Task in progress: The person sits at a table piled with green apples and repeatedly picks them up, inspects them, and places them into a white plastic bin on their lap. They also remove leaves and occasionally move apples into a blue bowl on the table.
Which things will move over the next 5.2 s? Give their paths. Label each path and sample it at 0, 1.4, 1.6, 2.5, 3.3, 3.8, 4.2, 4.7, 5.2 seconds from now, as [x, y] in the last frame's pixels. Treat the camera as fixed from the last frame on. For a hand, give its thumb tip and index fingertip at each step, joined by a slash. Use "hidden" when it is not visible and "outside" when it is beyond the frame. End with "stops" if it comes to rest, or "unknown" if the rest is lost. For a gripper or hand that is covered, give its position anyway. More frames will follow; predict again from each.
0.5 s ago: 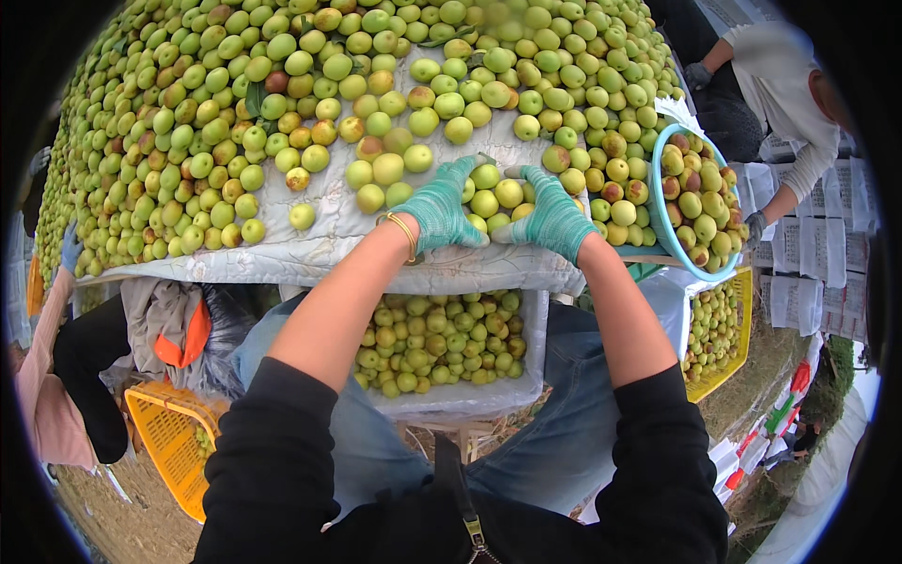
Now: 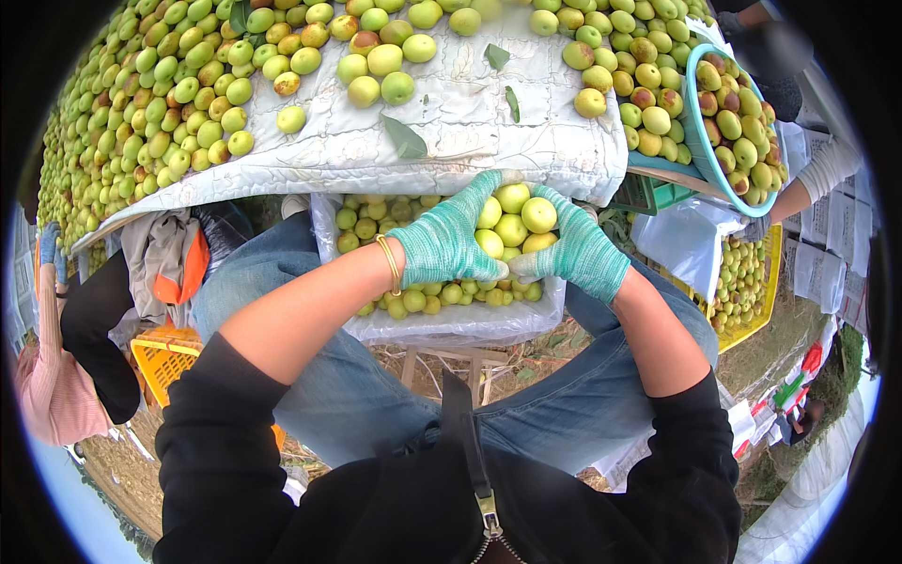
small bunch of green apples: hidden hidden hidden hidden hidden [523, 92] [516, 111] [583, 107] [559, 130]
left hand: [508, 269]/[519, 176] [364, 69]/[359, 37] [364, 70]/[355, 33] [317, 82]/[302, 51] [418, 19]/outside outside [480, 93]/[497, 52] [451, 143]/[466, 125] [400, 1]/outside
right hand: [512, 260]/[514, 190] [481, 185]/[479, 158] [487, 175]/[485, 149] [467, 144]/[462, 117] [503, 64]/[472, 69] [541, 63]/[508, 54] [528, 49]/[488, 63] [611, 67]/[578, 76] [591, 85]/[546, 103]

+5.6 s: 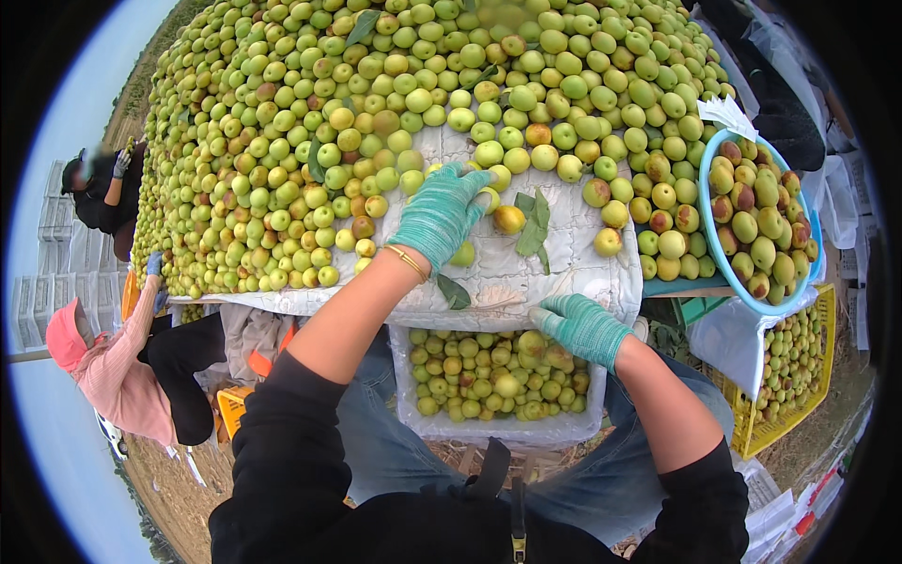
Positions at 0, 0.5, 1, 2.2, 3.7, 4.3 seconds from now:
handful of yellow-green apples: hidden hidden [579, 271] [589, 227] hidden hidden
left hand: [491, 221]/[497, 183] [505, 191]/[521, 148] [583, 190]/[589, 151] [606, 187]/[597, 171] [450, 355]/[441, 319] [385, 374]/[381, 342]
right hand: [528, 316]/[536, 313] [537, 275]/[538, 278] [616, 227]/[567, 220] [594, 213]/[610, 203] [567, 240]/[572, 205] [551, 407]/[558, 372]

